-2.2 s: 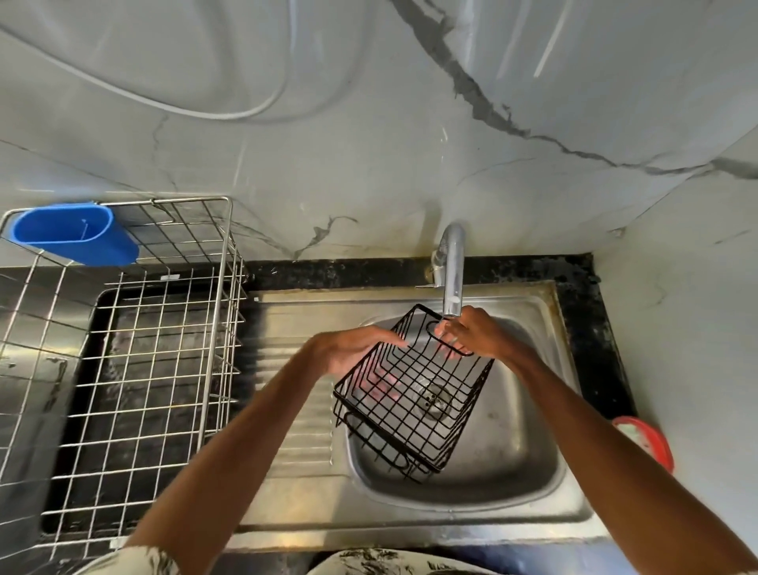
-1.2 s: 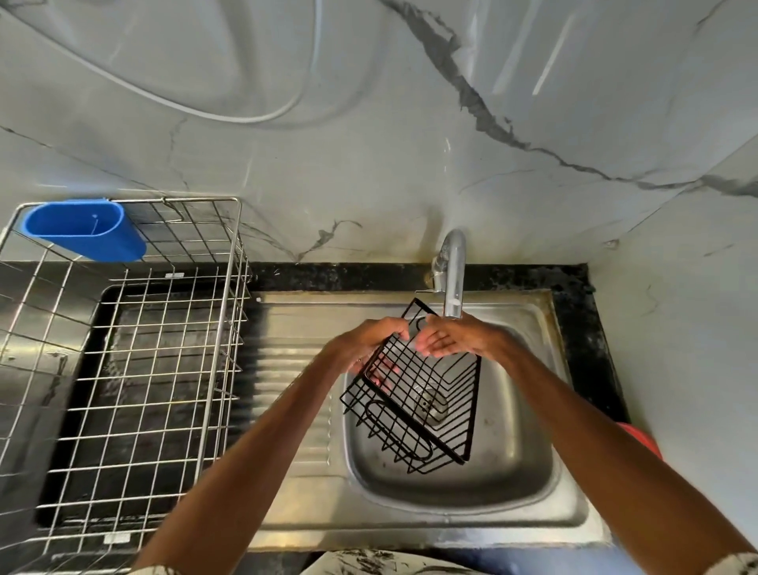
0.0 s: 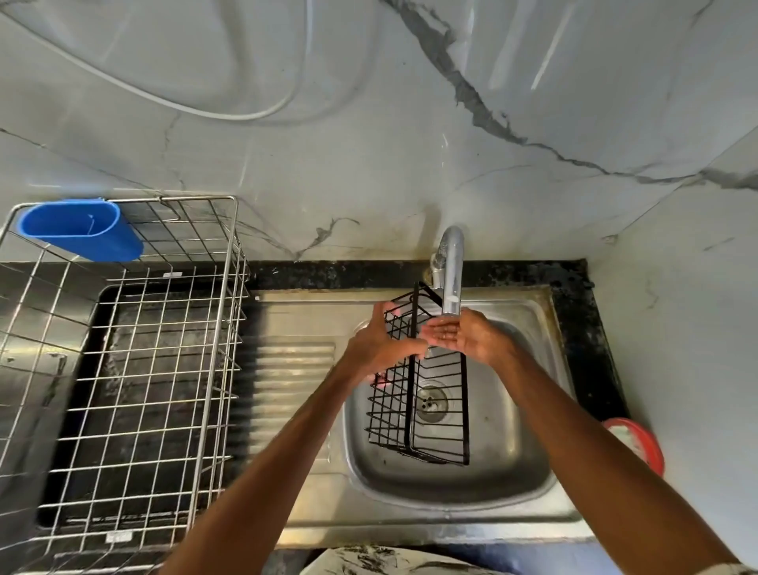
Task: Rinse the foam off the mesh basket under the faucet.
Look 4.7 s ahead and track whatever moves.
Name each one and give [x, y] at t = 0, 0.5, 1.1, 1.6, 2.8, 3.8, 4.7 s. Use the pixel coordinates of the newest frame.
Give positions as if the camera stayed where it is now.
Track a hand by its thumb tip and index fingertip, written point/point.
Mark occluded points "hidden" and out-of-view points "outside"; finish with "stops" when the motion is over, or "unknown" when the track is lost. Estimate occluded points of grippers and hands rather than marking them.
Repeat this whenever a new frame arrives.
black wire mesh basket: [418, 382] [406, 376] [435, 384] [437, 384] [412, 347] [395, 323] [395, 327]
left hand: [426, 354]/[395, 309] [403, 364]/[361, 322] [411, 338]/[386, 339] [420, 355]/[405, 344] [411, 335]/[378, 320] [392, 323]/[355, 298] [392, 329]/[349, 298]
right hand: [447, 317]/[428, 328] [432, 330]/[442, 321] [440, 344]/[433, 344] [430, 295]/[414, 314] [429, 342]/[423, 349] [415, 369]/[409, 369] [450, 316]/[430, 313]

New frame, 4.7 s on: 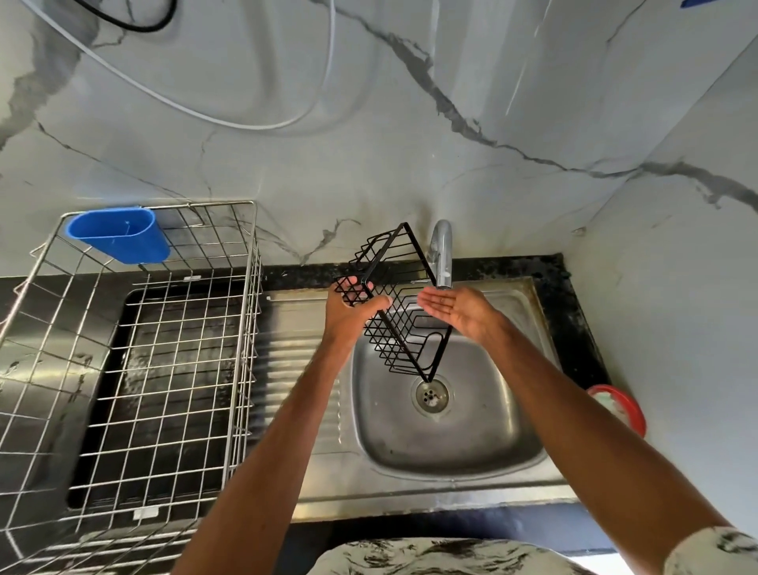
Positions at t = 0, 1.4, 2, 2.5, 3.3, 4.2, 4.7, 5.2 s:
black wire mesh basket: [397, 303] [403, 298] [404, 307] [395, 319] [453, 328] [457, 325] [464, 329] [466, 328]
left hand: [395, 302]/[355, 283] [389, 300]/[364, 287] [388, 300]/[350, 303] [371, 325]/[359, 314] [405, 343]/[410, 322] [402, 326]/[413, 318] [412, 302]/[422, 301] [418, 292]/[427, 294]
right hand: [444, 296]/[427, 295] [410, 330]/[394, 349] [428, 345]/[431, 354] [444, 315]/[434, 324] [411, 312]/[444, 303] [426, 307]/[416, 305] [417, 344]/[407, 308] [424, 317]/[426, 281]

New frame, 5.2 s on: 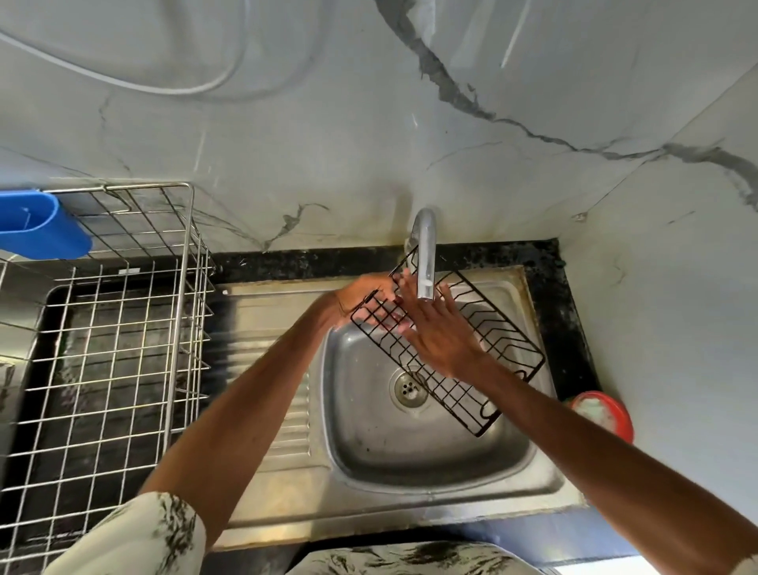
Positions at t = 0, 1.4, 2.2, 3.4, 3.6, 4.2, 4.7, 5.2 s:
black wire mesh basket: [450, 341] [420, 345] [414, 340] [398, 332] [401, 331] [401, 323] [394, 318] [397, 345]
left hand: [394, 300]/[406, 298] [391, 300]/[400, 298] [381, 307]/[385, 298] [367, 363]/[336, 312] [370, 364]/[338, 316] [365, 363]/[343, 314] [362, 363]/[340, 311] [368, 391]/[346, 333]
right hand: [402, 324]/[405, 282] [409, 329]/[395, 329] [403, 354]/[392, 353] [364, 300]/[397, 282] [385, 296]/[422, 310] [371, 285]/[413, 285] [359, 287]/[382, 318] [392, 292]/[426, 301]

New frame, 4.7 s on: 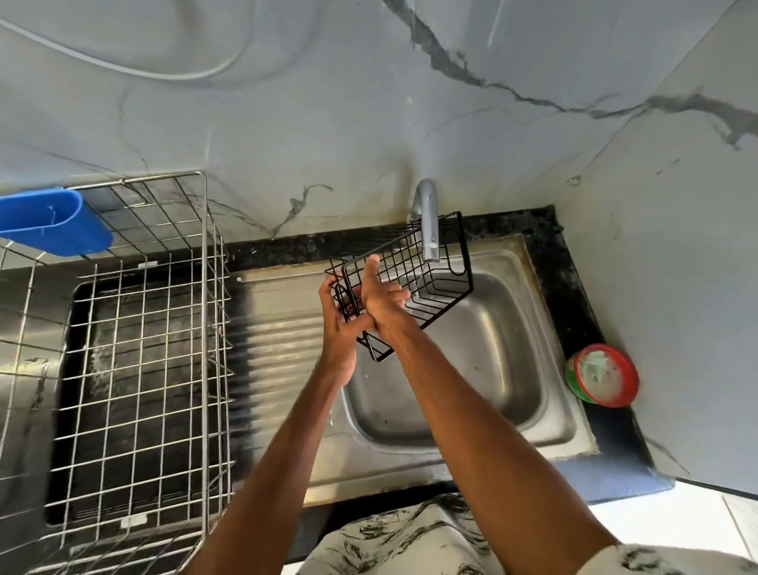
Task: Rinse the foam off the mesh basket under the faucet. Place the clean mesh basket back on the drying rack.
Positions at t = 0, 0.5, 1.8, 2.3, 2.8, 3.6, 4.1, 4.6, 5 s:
black wire mesh basket: [403, 285] [408, 308] [400, 312] [406, 310] [407, 312] [393, 405] [327, 428] [305, 446] [227, 445]
left hand: [376, 328]/[351, 283] [384, 351]/[359, 301] [377, 311]/[349, 295] [388, 307]/[356, 293] [389, 309]/[352, 292] [384, 492]/[422, 413] [299, 476]/[366, 458] [255, 518]/[203, 396] [191, 461]/[180, 395]
right hand: [367, 258]/[391, 290] [399, 262]/[431, 270] [428, 247]/[414, 246] [431, 238]/[427, 238] [437, 239]/[432, 240] [420, 348]/[423, 352] [366, 427]/[360, 405] [296, 475]/[400, 340] [228, 453]/[319, 367]

